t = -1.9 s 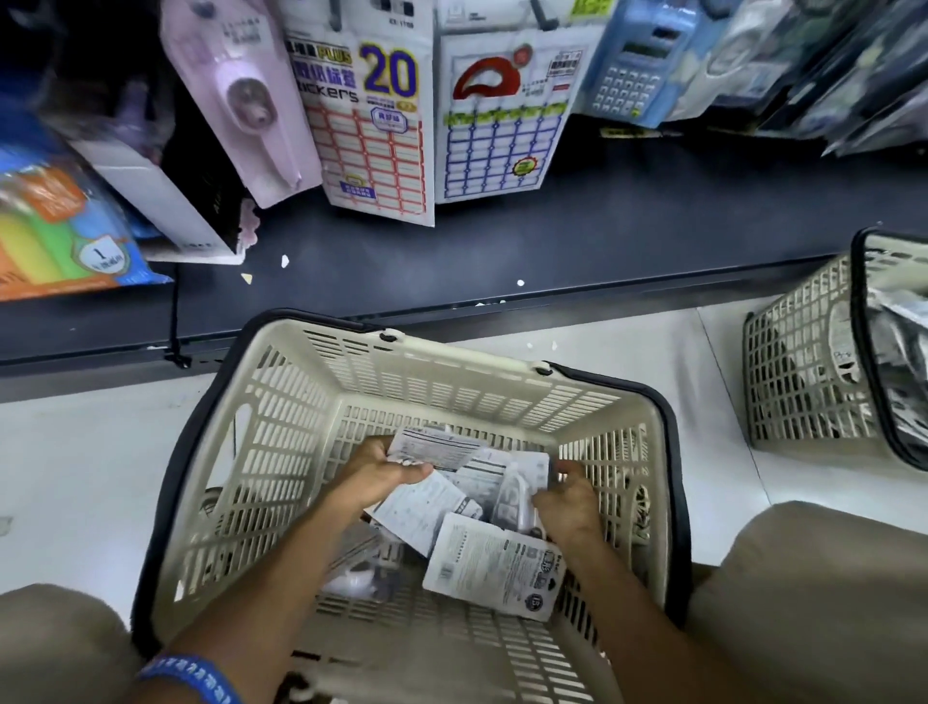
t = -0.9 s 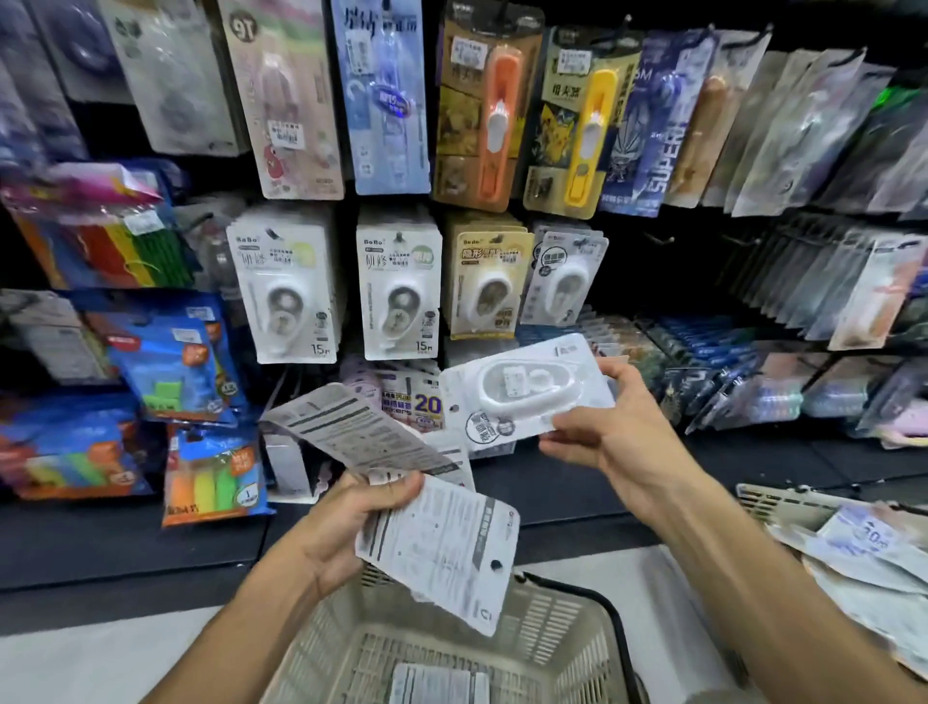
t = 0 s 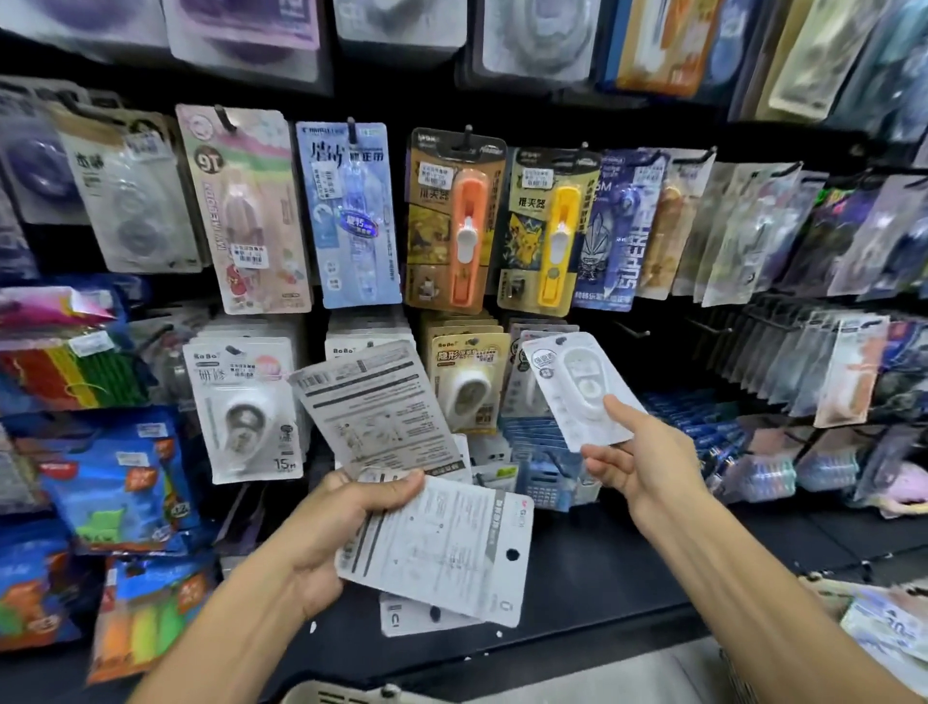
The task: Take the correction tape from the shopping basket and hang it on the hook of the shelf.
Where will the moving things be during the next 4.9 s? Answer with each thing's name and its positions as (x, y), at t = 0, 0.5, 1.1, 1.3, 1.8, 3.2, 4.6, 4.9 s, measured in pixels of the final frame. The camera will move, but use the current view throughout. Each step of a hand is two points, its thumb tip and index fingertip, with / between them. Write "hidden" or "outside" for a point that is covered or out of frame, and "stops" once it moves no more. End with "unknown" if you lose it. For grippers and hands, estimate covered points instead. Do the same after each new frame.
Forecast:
white correction tape pack: (583, 389) (532, 378) (532, 378) (532, 378) hidden hidden hidden hidden
bunch of white correction tape packs: (420, 501) (420, 537) (422, 497) (420, 492) (426, 483) (410, 494) hidden hidden
white correction tape pack: hidden (499, 512) (583, 407) (579, 397) (560, 386) (529, 385) hidden hidden
white correction tape pack: hidden hidden hidden hidden hidden (572, 388) (552, 349) (552, 349)
white correction tape pack: hidden hidden hidden hidden hidden hidden (564, 412) (576, 388)
left hand: (428, 493)/(431, 477) (427, 480)/(455, 424) (402, 472)/(397, 448) (397, 461)/(393, 438) (401, 454)/(395, 432) (393, 461)/(407, 441) (389, 453)/(400, 407) (384, 465)/(406, 406)
right hand: (596, 406)/(601, 427) (499, 496)/(487, 467) (591, 411)/(604, 388) (592, 402)/(603, 381) (572, 413)/(578, 404) (552, 366)/(592, 357) (588, 402)/(585, 372) (598, 393)/(594, 364)

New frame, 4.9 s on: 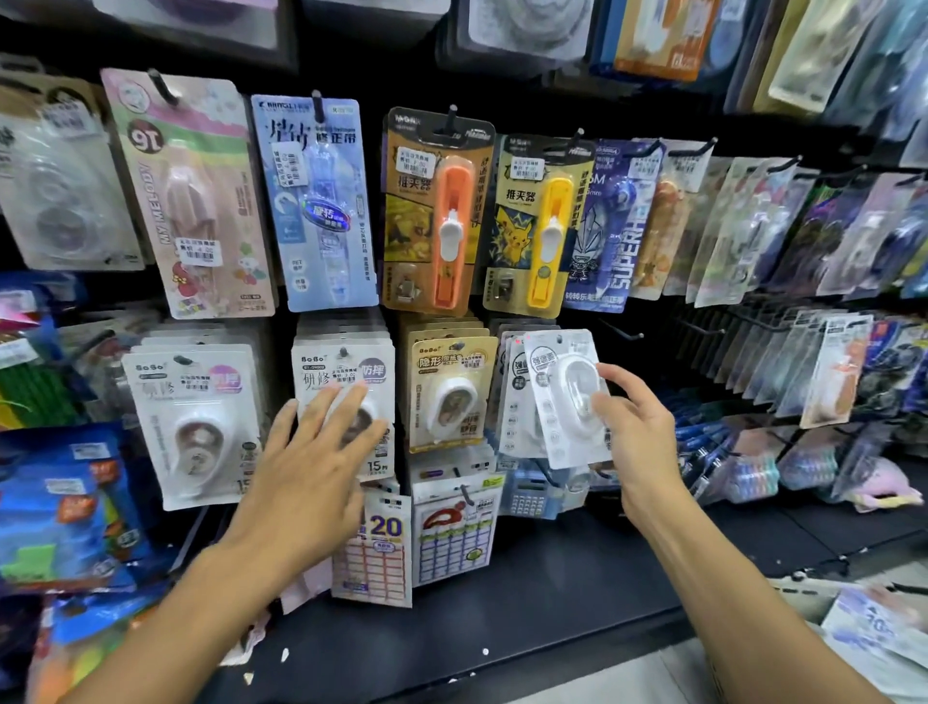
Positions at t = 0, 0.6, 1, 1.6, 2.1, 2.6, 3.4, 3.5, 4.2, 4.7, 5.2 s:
white correction tape pack: (570, 396) (521, 367) (513, 359) stops
left hand: (360, 484)/(384, 418) (335, 512)/(367, 441) (376, 634)/(396, 582) outside outside outside outside outside outside outside outside
right hand: (592, 400)/(588, 370) (530, 362)/(543, 338) (524, 566)/(517, 550) outside outside outside outside outside outside outside outside

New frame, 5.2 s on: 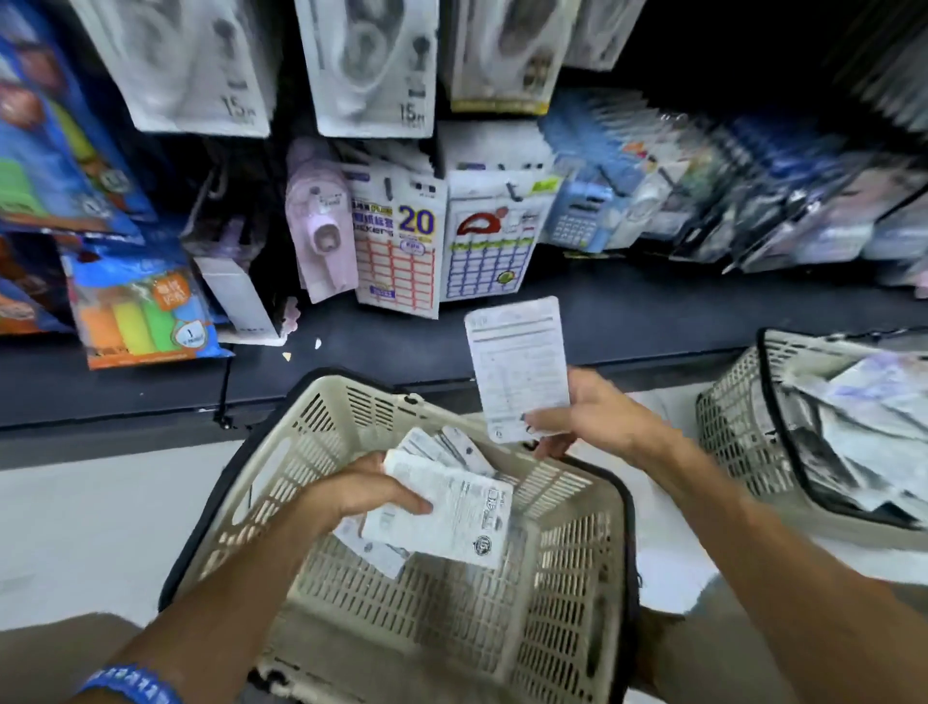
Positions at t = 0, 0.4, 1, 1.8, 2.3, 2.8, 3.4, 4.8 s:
yellow correction tape pack with white back: (439, 508) (485, 315) (480, 126) (504, 23) (504, 28) outside outside outside
white correction tape pack: (518, 369) (824, 252) outside outside outside outside stops
bunch of white correction tape packs: (413, 486) (474, 357) (480, 171) (457, 47) (449, 54) outside outside outside
left hand: (422, 512)/(427, 487) (522, 339)/(528, 325) (558, 137)/(525, 99) (528, 14)/outside (522, 21)/outside (629, 187)/outside outside outside
right hand: (531, 424)/(514, 407) (675, 233)/(650, 194) outside/(654, 74) outside/(730, 6) (729, 3)/(727, 52) outside (630, 6)/outside outside

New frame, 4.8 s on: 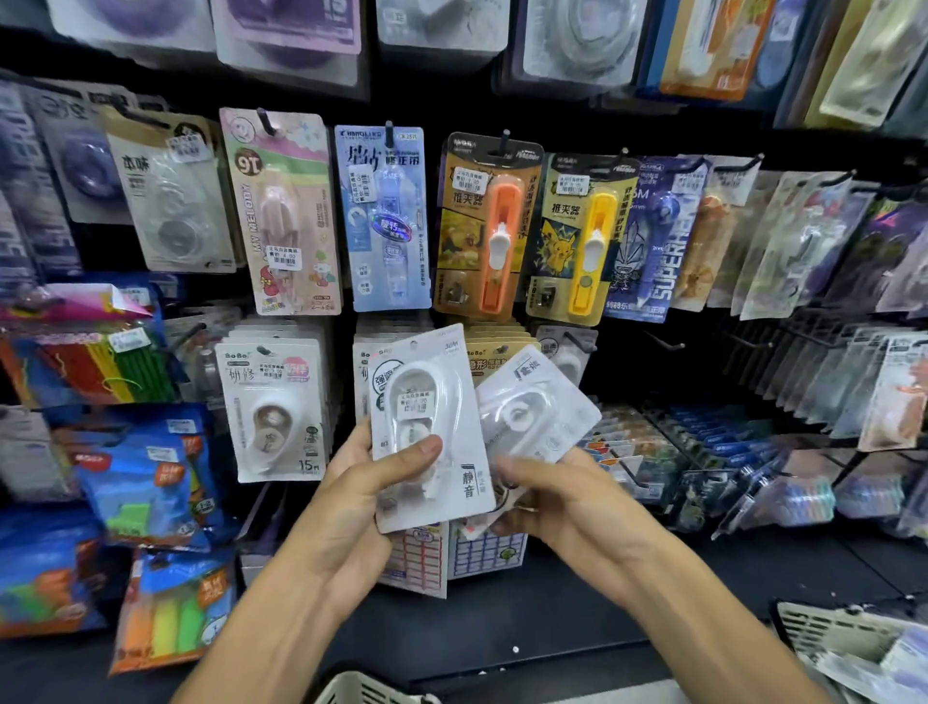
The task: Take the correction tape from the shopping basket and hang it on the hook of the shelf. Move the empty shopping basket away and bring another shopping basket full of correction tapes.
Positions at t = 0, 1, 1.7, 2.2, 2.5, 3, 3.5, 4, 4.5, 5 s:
beige shopping basket with black handles: (370, 691) (370, 691) (370, 691) (370, 691) (370, 691) (370, 691) (370, 691) (370, 691) (370, 691) outside
white correction tape pack: (529, 418) (613, 396) (582, 384) (557, 374) (557, 374) (557, 374) (557, 374) (557, 374) hidden hidden
white correction tape pack with price sticker: hidden (415, 425) (548, 400) (607, 397) (605, 392) (618, 403) (608, 408) (602, 408) (569, 390) (569, 390)
left hand: (450, 465)/(433, 405) (425, 438)/(421, 396) (454, 448)/(455, 419) (469, 462)/(475, 446) (472, 466)/(479, 449) (482, 469)/(490, 456) (483, 476)/(490, 457) (489, 472)/(496, 454) (488, 622)/(498, 598) outside
right hand: (488, 454)/(476, 439) (628, 416)/(626, 434) (579, 422)/(570, 414) (638, 414)/(628, 407) (640, 406)/(642, 394) (652, 417)/(649, 403) (646, 422)/(639, 406) (646, 424)/(635, 407) (592, 517)/(580, 507) (629, 701)/(612, 688)

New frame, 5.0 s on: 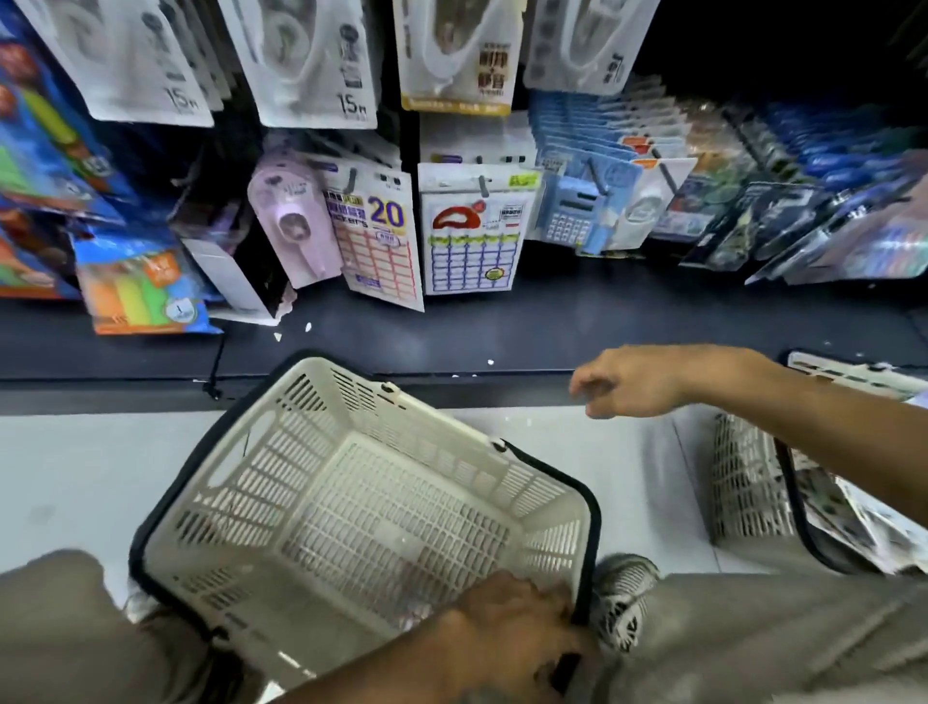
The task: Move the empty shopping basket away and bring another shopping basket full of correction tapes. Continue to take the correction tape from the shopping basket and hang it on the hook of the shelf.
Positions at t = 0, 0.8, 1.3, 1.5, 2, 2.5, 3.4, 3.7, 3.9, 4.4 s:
beige shopping basket with black handles: (370, 530) (91, 548) (186, 526) hidden hidden hidden hidden hidden hidden hidden
beige shopping basket full of correction tapes: (826, 472) (826, 472) outside outside outside outside stops
white BoBo correction tape pack: hidden hidden hidden hidden hidden hidden (765, 440) (717, 373) (749, 408) (857, 29)
white BoBo correction tape pack: hidden hidden hidden hidden hidden hidden (730, 485) (745, 477) (714, 464) (766, 106)
white BoBo correction tape pack: hidden hidden hidden hidden hidden hidden (691, 335) (653, 339) (662, 324) outside
left hand: (559, 670)/(579, 609) (319, 488)/(321, 459) (575, 518)/(579, 462) (670, 518)/(677, 472) (705, 457)/(711, 443) (556, 486)/(586, 472) (696, 364)/(667, 363) (723, 383)/(667, 353) (711, 396)/(680, 347) (712, 13)/outside
right hand: (581, 409)/(570, 398) (644, 582)/(625, 553) (759, 551)/(810, 518) (791, 564)/(798, 537) (656, 591)/(640, 564) (653, 605)/(608, 534) (770, 385)/(772, 389) (738, 336)/(718, 347) (763, 363)/(725, 342) outside

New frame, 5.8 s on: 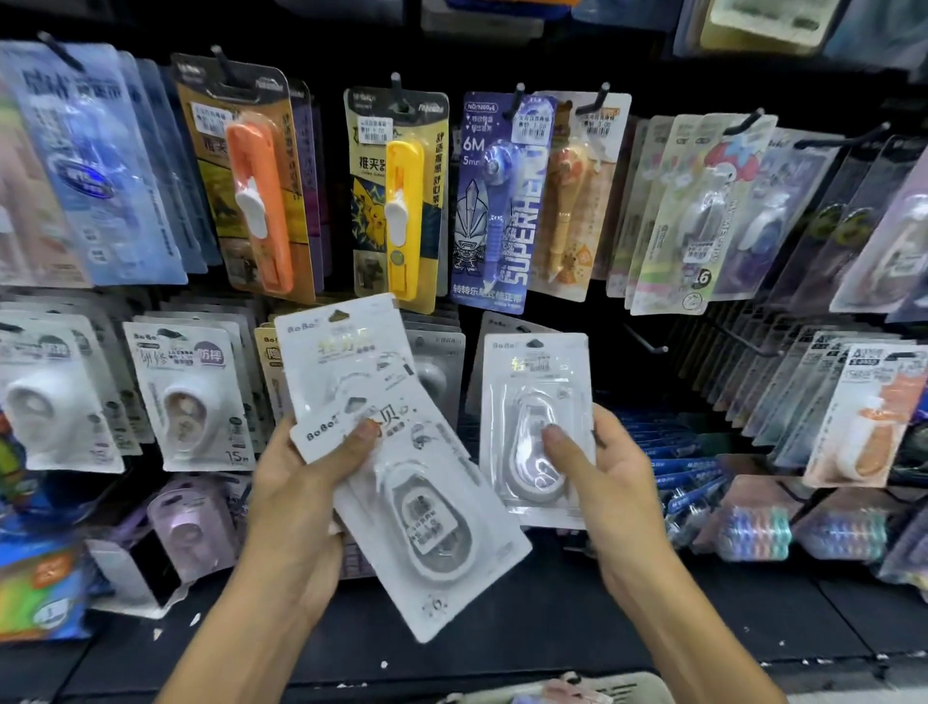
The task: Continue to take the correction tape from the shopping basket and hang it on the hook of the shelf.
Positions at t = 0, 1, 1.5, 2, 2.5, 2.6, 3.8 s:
white BoBo correction tape pack: (536, 428) (510, 328) hidden hidden hidden hidden hidden
white BoBo correction tape pack: (413, 508) (555, 431) (491, 342) (491, 342) hidden hidden hidden
white BoBo correction tape pack: (345, 363) (386, 404) (535, 417) (550, 424) (517, 370) stops
left hand: (375, 439)/(356, 396) (378, 403)/(377, 379) (449, 395)/(446, 361) (437, 430)/(419, 363) (468, 621)/(472, 566) outside outside
right hand: (544, 426)/(548, 400) (567, 423)/(589, 422) (528, 444)/(574, 379) (563, 426)/(570, 400) outside/(552, 666) outside outside

